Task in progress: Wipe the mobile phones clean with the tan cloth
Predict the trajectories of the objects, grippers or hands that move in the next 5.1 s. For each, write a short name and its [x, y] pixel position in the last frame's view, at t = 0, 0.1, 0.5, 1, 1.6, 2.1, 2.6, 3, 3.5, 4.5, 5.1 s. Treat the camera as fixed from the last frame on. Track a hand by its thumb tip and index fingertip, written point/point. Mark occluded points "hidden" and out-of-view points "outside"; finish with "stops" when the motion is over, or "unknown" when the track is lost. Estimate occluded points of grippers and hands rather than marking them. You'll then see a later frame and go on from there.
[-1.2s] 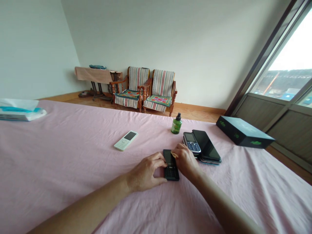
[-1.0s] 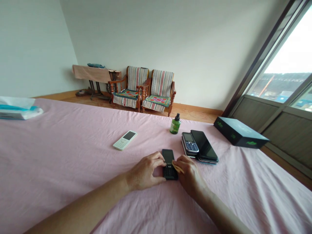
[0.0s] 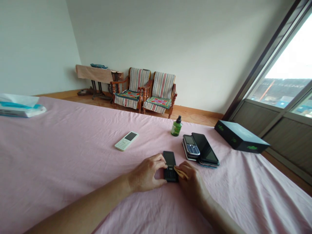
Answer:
black keypad phone: [170, 166] [170, 166] [169, 166] [169, 169] [168, 163] [169, 165] [168, 162] [165, 160] stops
tan cloth: [181, 173] [182, 175] [173, 157] [166, 156] [169, 177] [188, 171] [182, 165] [185, 151] [168, 163] [178, 155] [162, 170]
left hand: [166, 183]/[170, 172] [166, 182]/[170, 172] [164, 181]/[170, 173] [163, 180]/[171, 173] [160, 179]/[168, 161] [168, 186]/[171, 167] [163, 178]/[171, 168] [161, 167]/[165, 168] [160, 164]/[162, 166] [159, 166]/[165, 164] [157, 165]/[158, 168]
right hand: [181, 173]/[175, 176] [182, 176]/[175, 180] [175, 155]/[171, 161] [165, 155]/[162, 160] [167, 173]/[162, 180] [184, 175]/[175, 174] [172, 162]/[170, 164] [180, 150]/[176, 150] [168, 162]/[160, 162] [179, 156]/[171, 156] [162, 165]/[154, 168]

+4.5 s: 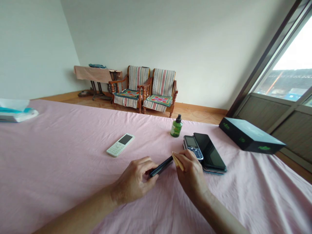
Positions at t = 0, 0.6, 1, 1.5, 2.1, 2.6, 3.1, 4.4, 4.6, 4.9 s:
black keypad phone: [161, 167] [162, 165] [159, 169] [160, 166] [159, 164] [159, 158] [162, 156] [161, 163] [159, 164] [162, 164]
tan cloth: [178, 162] [158, 181] [167, 174] [163, 177] [178, 166] [181, 163] [186, 165] [164, 182] [168, 180] [161, 186]
left hand: [156, 175]/[162, 173] [153, 174]/[154, 178] [153, 174]/[155, 178] [155, 172]/[155, 176] [154, 169]/[156, 171] [155, 162]/[155, 164] [155, 161]/[155, 162] [159, 170]/[163, 166] [160, 169]/[161, 167] [159, 170]/[162, 170]
right hand: [179, 163]/[170, 162] [158, 175]/[149, 179] [168, 169]/[160, 171] [164, 173]/[156, 173] [179, 167]/[174, 171] [179, 160]/[174, 157] [181, 158]/[178, 153] [167, 180]/[158, 165] [170, 177]/[161, 162] [166, 182]/[156, 167]

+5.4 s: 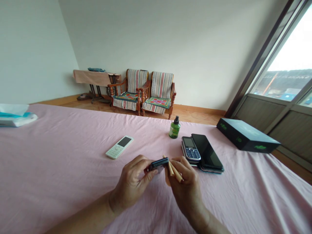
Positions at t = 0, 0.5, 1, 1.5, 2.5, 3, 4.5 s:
tan cloth: [173, 172] [174, 172] [164, 182] [174, 172] [171, 172] [175, 169] [181, 166]
left hand: [156, 169]/[157, 168] [156, 170]/[155, 171] [158, 171]/[158, 170] [157, 169]/[155, 170] [150, 160]/[151, 151] [153, 169]/[154, 168] [152, 173]/[150, 172]
right hand: [170, 168]/[164, 174] [174, 168]/[166, 156] [168, 180]/[157, 166] [173, 169]/[164, 164] [175, 170]/[163, 160] [178, 167]/[168, 162] [181, 167]/[174, 160]

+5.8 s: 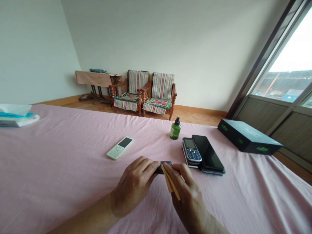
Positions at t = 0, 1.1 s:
tan cloth: [170, 181] [177, 175]
right hand: [178, 178]/[165, 165] [181, 176]/[170, 159]

